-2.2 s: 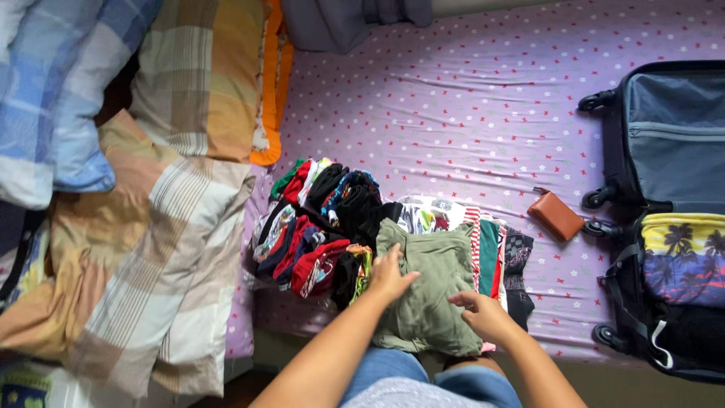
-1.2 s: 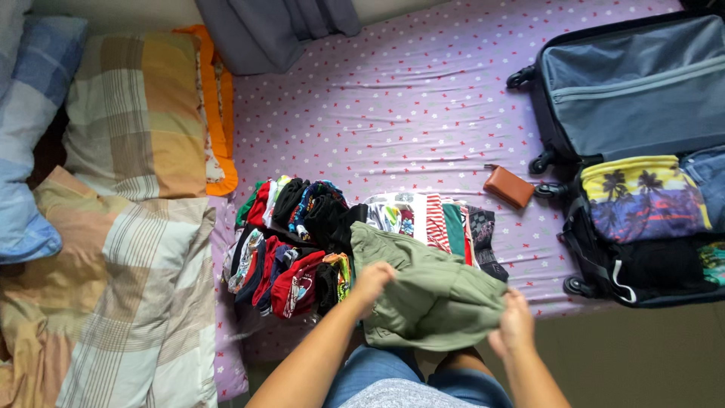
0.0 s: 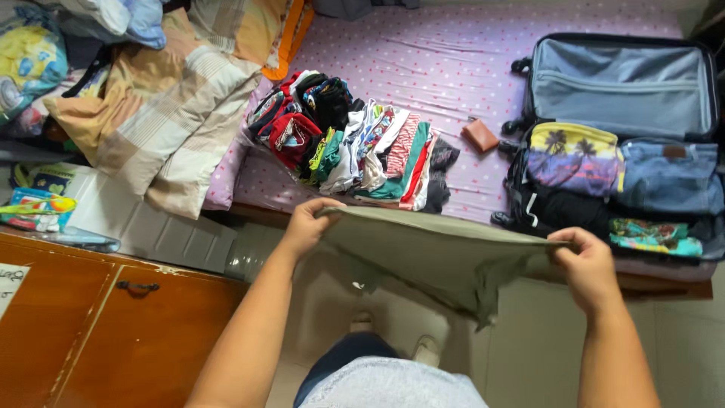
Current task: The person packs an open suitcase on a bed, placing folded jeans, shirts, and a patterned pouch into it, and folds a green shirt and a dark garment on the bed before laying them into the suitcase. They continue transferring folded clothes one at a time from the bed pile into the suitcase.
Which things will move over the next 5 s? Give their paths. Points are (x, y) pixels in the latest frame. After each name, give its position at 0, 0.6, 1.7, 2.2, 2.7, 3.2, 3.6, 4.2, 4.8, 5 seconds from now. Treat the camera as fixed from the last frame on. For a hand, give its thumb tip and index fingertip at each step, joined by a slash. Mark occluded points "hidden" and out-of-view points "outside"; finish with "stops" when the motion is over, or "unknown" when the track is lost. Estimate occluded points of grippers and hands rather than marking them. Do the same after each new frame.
olive green shirt: (439, 249) (414, 234) (393, 263) (345, 257) (349, 246) (379, 238) (425, 242) (390, 242) (387, 245) (393, 254)
left hand: (339, 218)/(342, 210) (311, 202)/(309, 204) (266, 201)/(270, 201) (342, 218)/(343, 215) (287, 237)/(284, 228) (237, 211)/(232, 214) (288, 237)/(258, 193) (257, 241)/(231, 204) (261, 262)/(247, 218) (255, 258)/(256, 220)
right hand: (555, 256)/(548, 245) (529, 238)/(526, 228) (535, 304)/(534, 288) (356, 258)/(353, 248) (408, 222)/(403, 210) (523, 252)/(523, 249) (586, 259)/(619, 249) (537, 261)/(530, 245) (515, 285)/(527, 251) (510, 287)/(533, 256)

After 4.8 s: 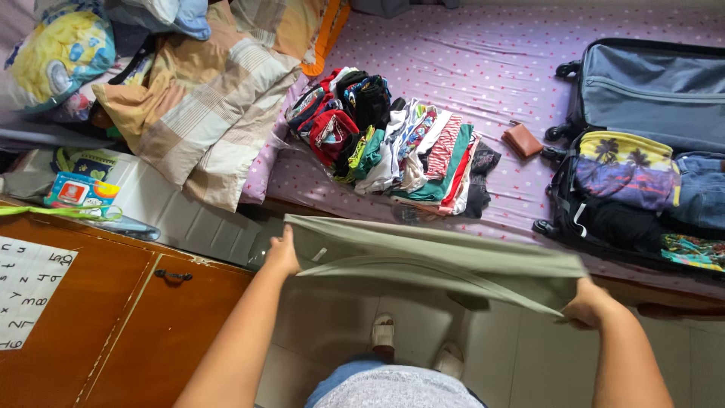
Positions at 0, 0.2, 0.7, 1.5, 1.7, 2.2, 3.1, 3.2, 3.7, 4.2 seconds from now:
olive green shirt: (431, 263) (436, 272) (438, 309) (436, 287) (433, 275) (426, 304) (438, 269) (435, 267) (453, 268) (474, 268)
left hand: (297, 271)/(286, 226) (293, 267)/(296, 228) (298, 273)/(296, 239) (284, 279)/(286, 241) (293, 271)/(288, 241) (295, 281)/(269, 286) (284, 253)/(289, 245) (284, 253)/(288, 245) (295, 241)/(294, 233) (358, 233)/(361, 238)
right hand: (565, 313)/(576, 278) (559, 315)/(582, 283) (559, 312)/(594, 280) (564, 334)/(606, 301) (548, 313)/(570, 293) (544, 316)/(571, 297) (592, 287)/(580, 276) (591, 294)/(580, 279) (615, 288)/(621, 283) (575, 152)/(573, 158)

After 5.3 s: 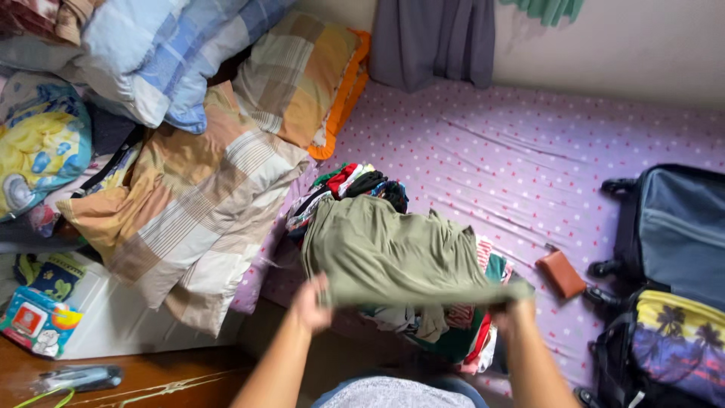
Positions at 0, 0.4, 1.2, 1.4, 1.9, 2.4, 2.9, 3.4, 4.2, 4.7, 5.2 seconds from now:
olive green shirt: (399, 255) (419, 185) (402, 260) (411, 264) (412, 235) (398, 227) (397, 221) (402, 230) (397, 275) (408, 266) (425, 273)
left hand: (328, 274)/(340, 276) (234, 184)/(256, 165) (301, 253)/(297, 251) (311, 229)/(309, 228) (332, 224)/(327, 228) (347, 227)/(334, 224) (315, 218)/(309, 216) (320, 226)/(308, 226) (321, 247)/(315, 246) (279, 226)/(285, 223) (259, 188)/(266, 187)
right hand: (509, 269)/(502, 270) (578, 218)/(587, 208) (474, 305)/(480, 299) (480, 274)/(482, 271) (350, 237)/(341, 220) (346, 246)/(348, 216) (347, 245)/(349, 214) (348, 244)/(345, 213) (499, 258)/(506, 285) (539, 268)/(537, 276) (591, 215)/(566, 222)

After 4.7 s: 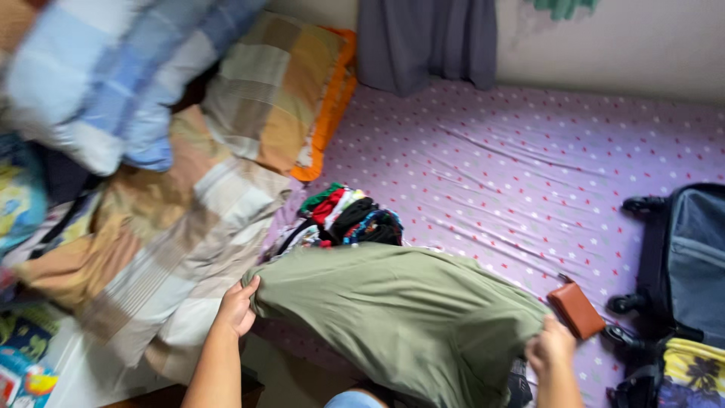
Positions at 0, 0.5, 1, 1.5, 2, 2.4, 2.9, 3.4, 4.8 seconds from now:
olive green shirt: (402, 312) (419, 333) (437, 233) (392, 282) (395, 287) (395, 284) (388, 281) (383, 297) (385, 308)
left hand: (256, 277)/(264, 270) (226, 248)/(234, 245) (233, 203)/(223, 195) (257, 291)/(249, 282) (247, 290)/(248, 292) (278, 279)/(278, 265) (303, 264)/(305, 248) (326, 225)/(333, 205) (257, 280)/(258, 260)
right hand: (548, 311)/(545, 322) (611, 274)/(581, 280) (660, 269)/(633, 264) (555, 370)/(554, 365) (557, 385)/(555, 371) (522, 379)/(523, 366) (455, 312)/(451, 301) (479, 272)/(492, 278) (496, 358)/(491, 348)

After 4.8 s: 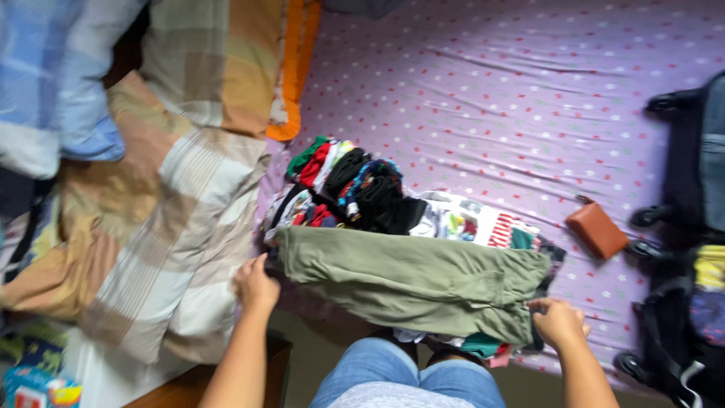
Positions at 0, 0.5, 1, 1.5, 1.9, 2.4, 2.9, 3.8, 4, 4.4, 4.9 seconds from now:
olive green shirt: (410, 281) (425, 284) (424, 289) (452, 293) (456, 295) (449, 293) (446, 293) (447, 291) (445, 295) (441, 293) (464, 307)
left hand: (269, 276)/(264, 254) (315, 274)/(311, 272) (302, 270)/(289, 257) (375, 281)/(374, 277) (386, 298)/(389, 271) (371, 306)/(372, 259) (368, 307)/(368, 260) (368, 306)/(368, 259) (367, 306)/(369, 259) (361, 305)/(362, 255) (437, 354)/(440, 271)
right hand: (538, 319)/(531, 307) (378, 305)/(364, 295) (379, 283)/(370, 275) (458, 262)/(420, 276) (445, 293)/(467, 266) (444, 283)/(447, 278) (434, 255)/(428, 264) (463, 264)/(461, 258) (446, 258)/(451, 250) (476, 264)/(476, 260) (542, 276)/(482, 271)

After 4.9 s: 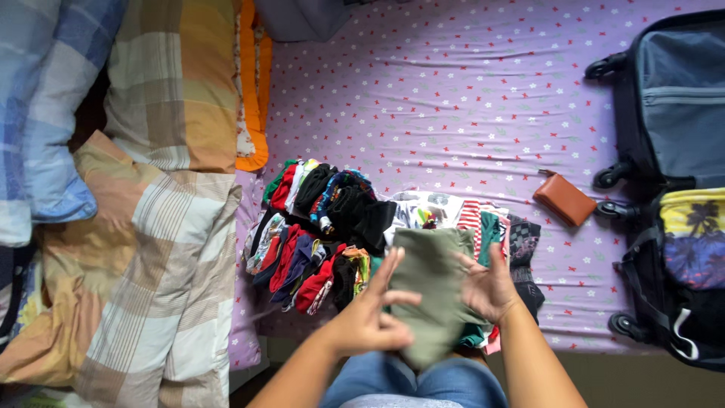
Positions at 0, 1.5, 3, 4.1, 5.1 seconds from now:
olive green shirt: (431, 292) outside (690, 249) (701, 246) (690, 251)
left hand: (400, 338)/(391, 260) outside (652, 298)/(637, 280) (677, 293)/(671, 216) outside/(693, 218)
right hand: (495, 247)/(444, 255) outside outside outside/(703, 217) outside/(697, 233)

